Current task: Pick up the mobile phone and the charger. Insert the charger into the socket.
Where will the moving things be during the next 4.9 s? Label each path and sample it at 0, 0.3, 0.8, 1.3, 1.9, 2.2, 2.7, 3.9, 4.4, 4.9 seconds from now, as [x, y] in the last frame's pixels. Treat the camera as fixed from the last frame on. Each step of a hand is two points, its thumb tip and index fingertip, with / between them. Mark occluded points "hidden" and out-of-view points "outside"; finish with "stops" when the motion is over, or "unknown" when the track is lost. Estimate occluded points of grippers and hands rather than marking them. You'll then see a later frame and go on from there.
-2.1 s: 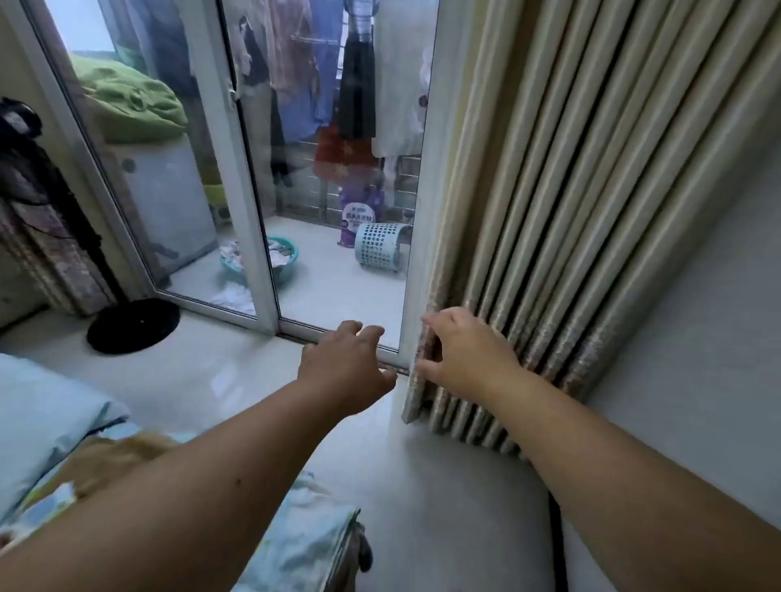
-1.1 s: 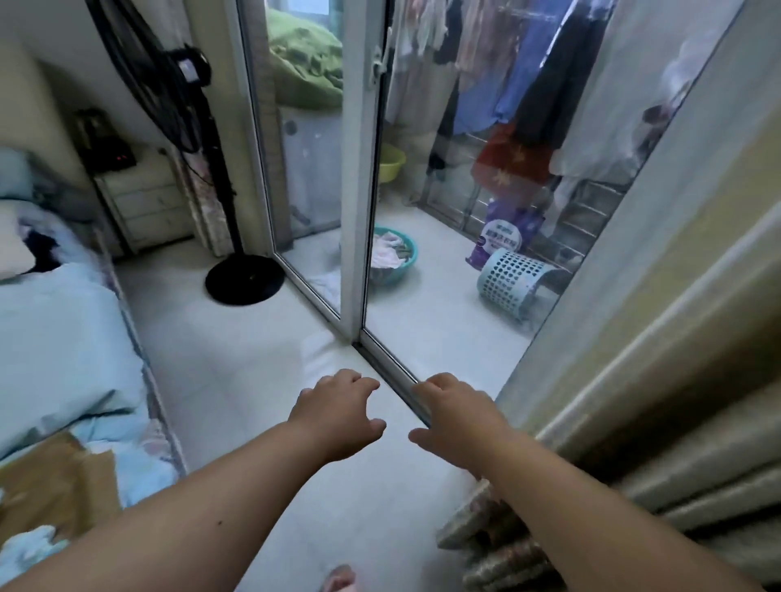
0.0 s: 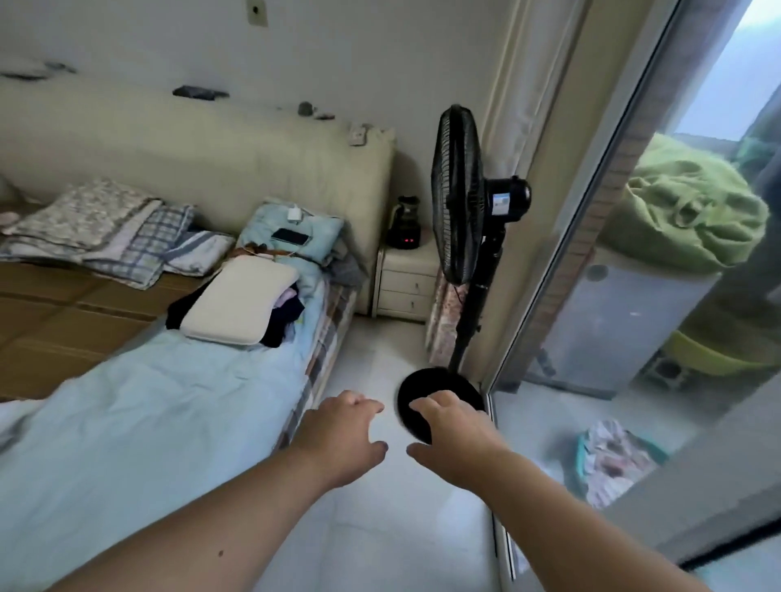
white charger plug: [294, 214] [294, 214] [294, 214] [294, 214] [294, 214] [294, 214] [295, 215] [287, 97] [326, 82] [333, 103]
white charging cable: hidden [266, 247] [266, 247] [266, 247] [266, 247] [266, 247] [266, 247] [293, 131] [286, 128] [293, 122]
left hand: [387, 440]/[383, 398] [354, 331]/[352, 308] [323, 238]/[321, 233] [325, 200]/[318, 195] [306, 179]/[299, 175] [291, 175]/[280, 171] [286, 190]/[271, 191] [299, 137]/[290, 137] [265, 169]/[265, 174] [283, 137]/[287, 141]
right hand: [406, 444]/[411, 396] [366, 333]/[369, 308] [334, 235]/[336, 224] [328, 201]/[330, 195] [308, 181]/[305, 175] [291, 175]/[282, 170] [296, 198]/[281, 198] [290, 90]/[282, 88] [323, 75]/[322, 77] [327, 93]/[328, 96]

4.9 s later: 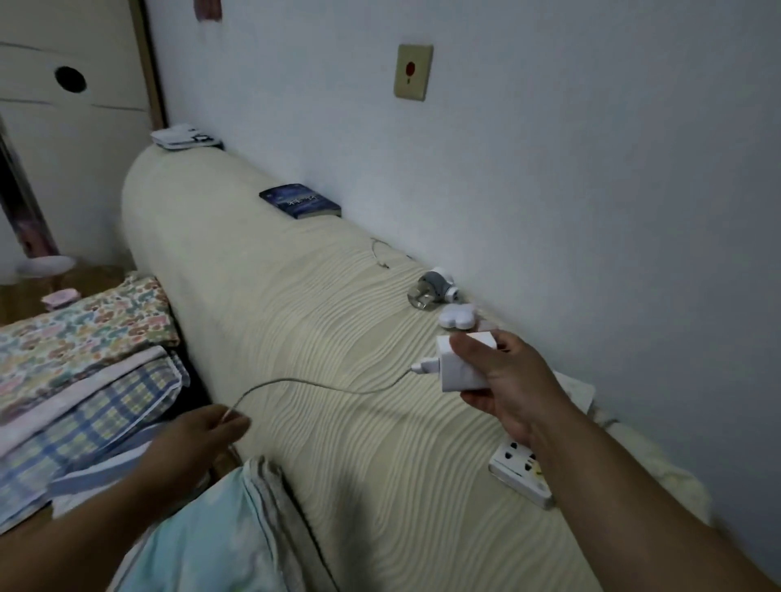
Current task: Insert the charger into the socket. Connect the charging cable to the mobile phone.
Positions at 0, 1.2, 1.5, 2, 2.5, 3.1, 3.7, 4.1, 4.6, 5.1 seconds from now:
white charger plug: [465, 361] [549, 394] [534, 395] [518, 400] [507, 408] [497, 416] [504, 417] hidden hidden hidden
white charging cable: [299, 382] [378, 285] [388, 297] [378, 304] [373, 308] [370, 319] [298, 426] [227, 416] [276, 545] [185, 529]
left hand: [249, 420]/[255, 433] [335, 349]/[356, 353] [348, 380]/[372, 381] [358, 391]/[382, 389] [368, 388]/[390, 386] [365, 392]/[386, 392] [284, 437]/[296, 440] [36, 543]/[49, 554] [154, 588]/[181, 566] outside/[234, 591]
right hand: [449, 331]/[455, 334] [546, 398]/[545, 381] [530, 400]/[540, 378] [514, 401]/[521, 387] [504, 411]/[505, 380] [503, 422]/[500, 388] [310, 426]/[293, 416] [345, 364]/[348, 369] [20, 537]/[53, 566] [116, 510]/[92, 529]

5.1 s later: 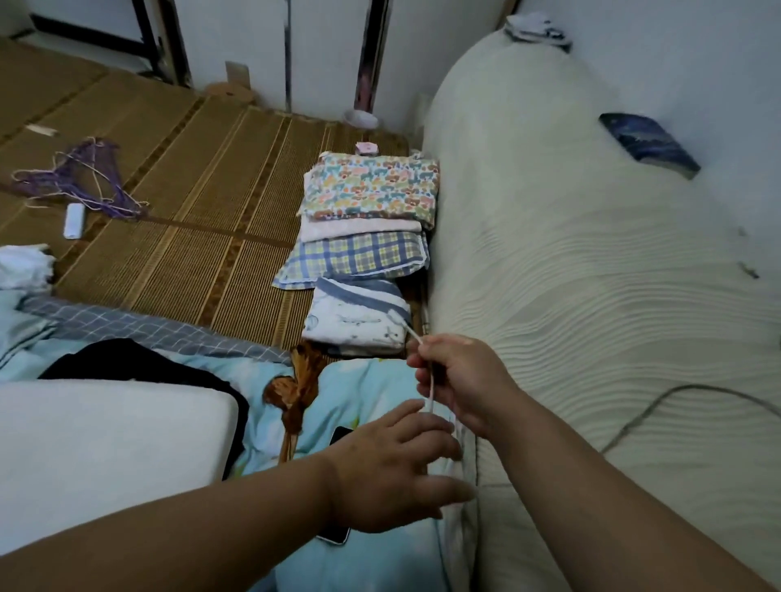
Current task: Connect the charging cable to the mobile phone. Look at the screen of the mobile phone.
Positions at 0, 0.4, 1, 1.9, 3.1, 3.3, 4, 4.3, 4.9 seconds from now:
black smartphone: [336, 533] [346, 478] [384, 410] [404, 273] [400, 291] [419, 316] [469, 378] [467, 379] [467, 388]
white charging cable: [431, 391] [544, 475] [434, 456] [444, 442] [435, 470] [497, 534] stops
left hand: [444, 503]/[466, 480] [351, 485]/[330, 455] [376, 404]/[380, 400] [371, 280]/[387, 265] [365, 294]/[387, 275] [383, 315]/[408, 292] [413, 356]/[449, 334] [410, 367]/[453, 335] [410, 369]/[456, 345]
right hand: [418, 345]/[405, 348] [437, 447]/[431, 465] [430, 401]/[430, 422] [437, 343]/[432, 374] [417, 376]/[414, 411] [440, 361]/[423, 371] [483, 392]/[478, 348] [484, 397]/[472, 346] [484, 402]/[474, 352]

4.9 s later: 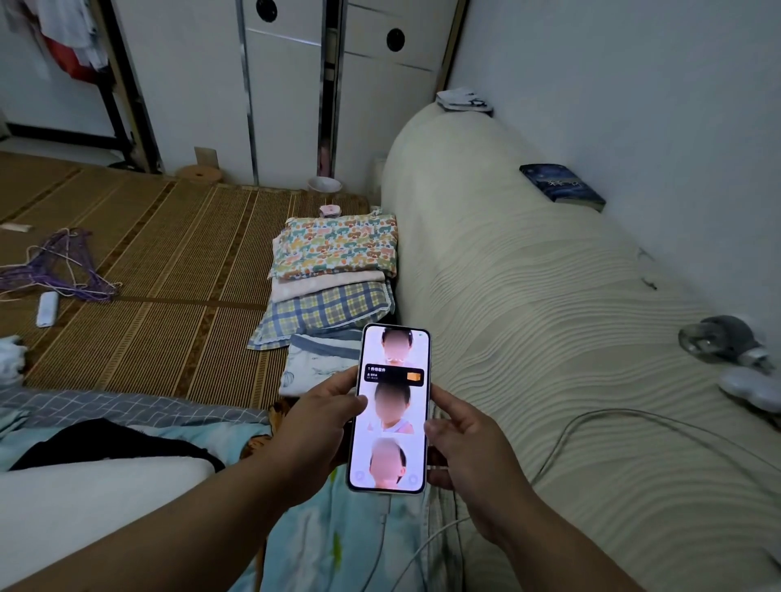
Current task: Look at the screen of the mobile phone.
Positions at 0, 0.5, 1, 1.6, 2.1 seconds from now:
black smartphone: [390, 409] [392, 412] [397, 410] [400, 424] [392, 463]
left hand: [358, 404]/[392, 377] [363, 411]/[400, 385] [373, 406]/[408, 381] [383, 420]/[414, 395] [366, 484]/[377, 413]
right hand: [422, 424]/[411, 382] [425, 426]/[413, 384] [431, 423]/[422, 383] [432, 438]/[421, 398] [421, 465]/[402, 439]

